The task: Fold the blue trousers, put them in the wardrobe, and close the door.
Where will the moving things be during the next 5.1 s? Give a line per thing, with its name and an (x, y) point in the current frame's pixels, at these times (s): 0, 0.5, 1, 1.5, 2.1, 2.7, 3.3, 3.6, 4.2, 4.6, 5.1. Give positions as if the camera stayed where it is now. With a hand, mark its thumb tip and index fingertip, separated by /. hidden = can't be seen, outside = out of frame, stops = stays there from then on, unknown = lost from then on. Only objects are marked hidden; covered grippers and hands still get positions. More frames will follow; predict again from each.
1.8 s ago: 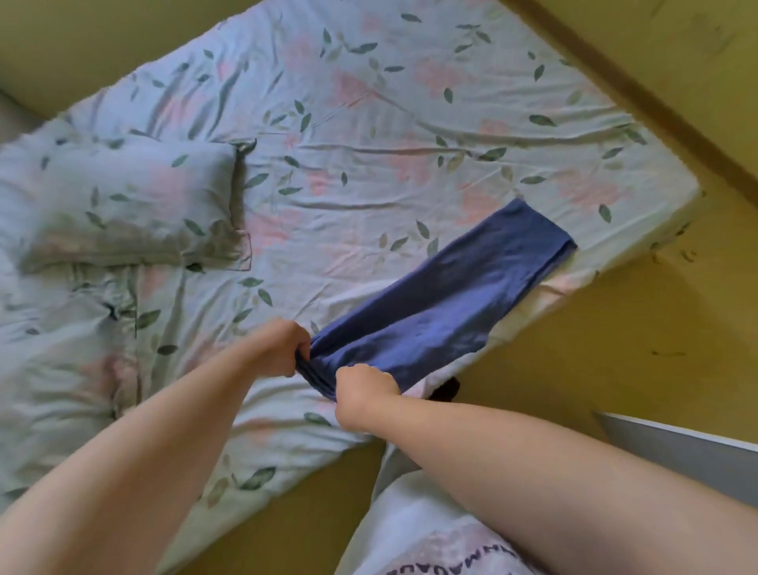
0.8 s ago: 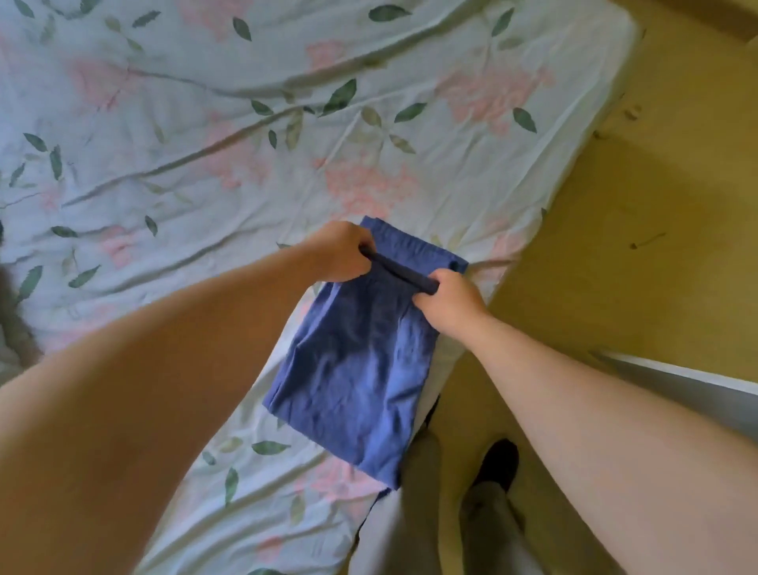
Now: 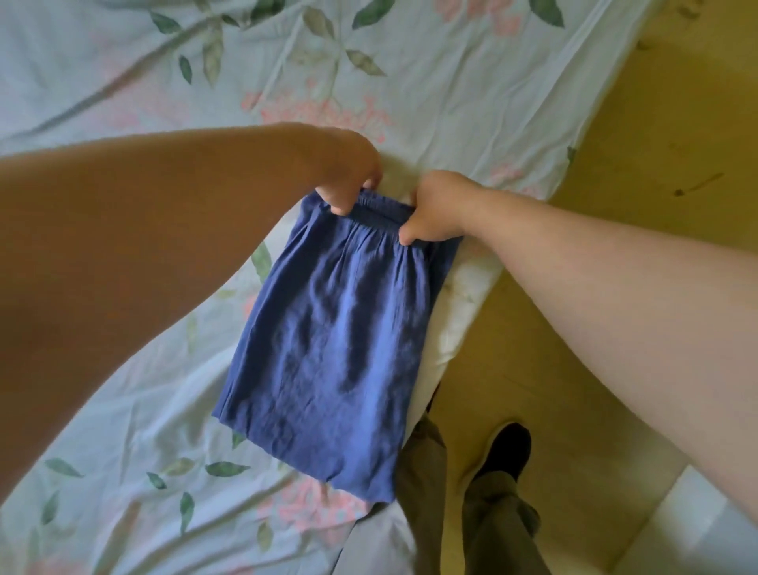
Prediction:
blue trousers: (338, 350) (326, 374) (329, 359) (324, 371) (329, 389) hidden hidden hidden hidden hidden hidden
left hand: (342, 204)/(364, 188) (287, 245)/(304, 224) (245, 400)/(256, 404) (258, 396)/(259, 411) (265, 398)/(254, 393) unknown
right hand: (404, 238)/(427, 228) (361, 285)/(361, 261) (312, 443)/(303, 435) (287, 466)/(288, 492) (355, 437)/(356, 428) unknown

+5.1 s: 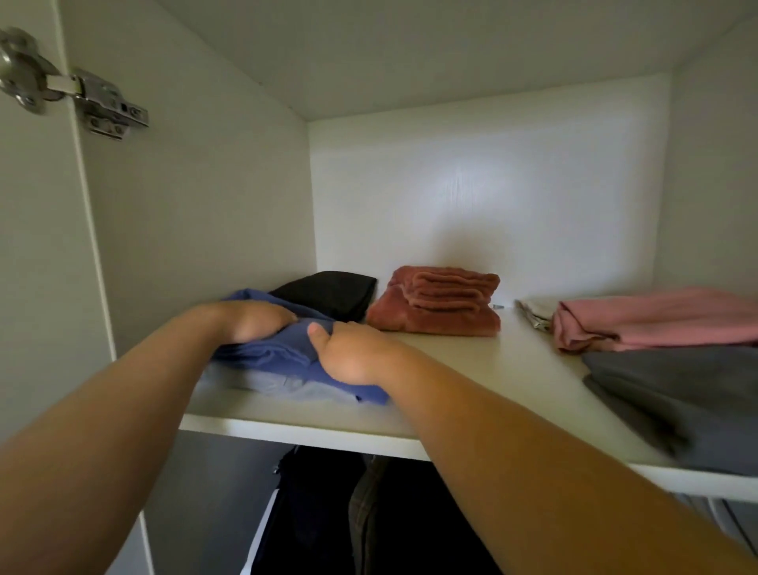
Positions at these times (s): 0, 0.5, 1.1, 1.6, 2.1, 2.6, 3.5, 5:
blue trousers: (290, 350) (218, 365) stops
folded dark grey garment: (685, 401) (685, 401) outside (723, 415) (705, 328) (674, 209) (678, 298) (601, 274)
folded pink garment: (657, 320) (625, 324) (699, 322) (699, 322) (699, 322) (699, 322) (723, 357) (617, 300)
folded white garment: (537, 312) (537, 312) (537, 312) (537, 312) (537, 312) (537, 312) (537, 312) (615, 322)
left hand: (295, 319)/(302, 331) (572, 317)/(565, 319) outside (718, 501)/(710, 433) (619, 284)/(635, 283) (583, 221)/(603, 214) (619, 344)/(648, 312) (562, 322)/(563, 294)
right hand: (314, 323)/(335, 343) (661, 318)/(664, 326) outside outside outside outside/(752, 187) (754, 381)/(733, 308) (646, 317)/(622, 280)

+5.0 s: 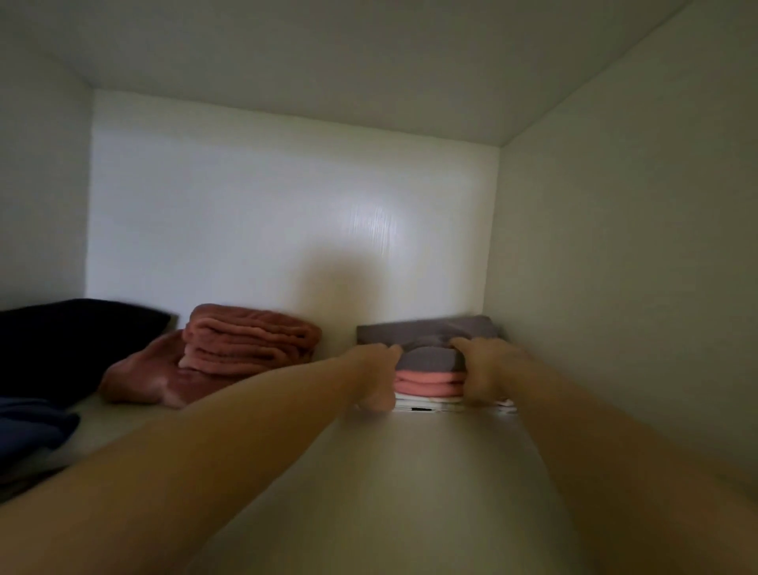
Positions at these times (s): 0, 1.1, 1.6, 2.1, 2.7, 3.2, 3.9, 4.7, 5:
folded dark grey garment: (426, 340) (375, 461) (378, 545) hidden hidden hidden hidden hidden hidden
folded pink garment: (426, 383) outside outside hidden hidden hidden hidden hidden hidden
folded white garment: (429, 404) outside outside hidden hidden hidden hidden hidden hidden
left hand: (382, 395)/(390, 359) (272, 562)/(322, 460) outside/(298, 445) unknown
right hand: (465, 393)/(449, 347) (496, 524)/(473, 441) outside/(468, 433) unknown

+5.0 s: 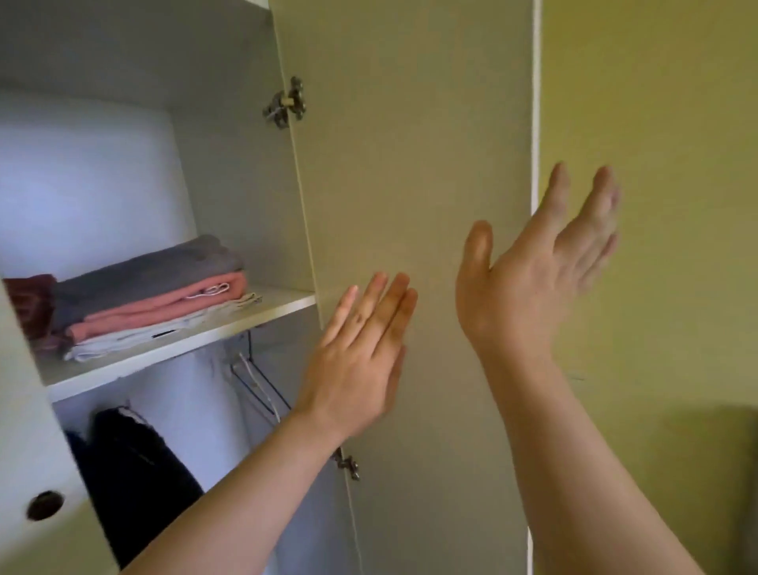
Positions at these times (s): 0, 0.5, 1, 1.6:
white wardrobe door: (420, 273) (412, 253) (293, 352) (224, 323)
left hand: (397, 336)/(404, 287) (470, 329)/(475, 278) (292, 367)/(262, 290) (57, 381)/(42, 320)
right hand: (489, 232)/(567, 175) (528, 229)/(514, 288) (298, 308)/(296, 321) (163, 352)/(145, 296)

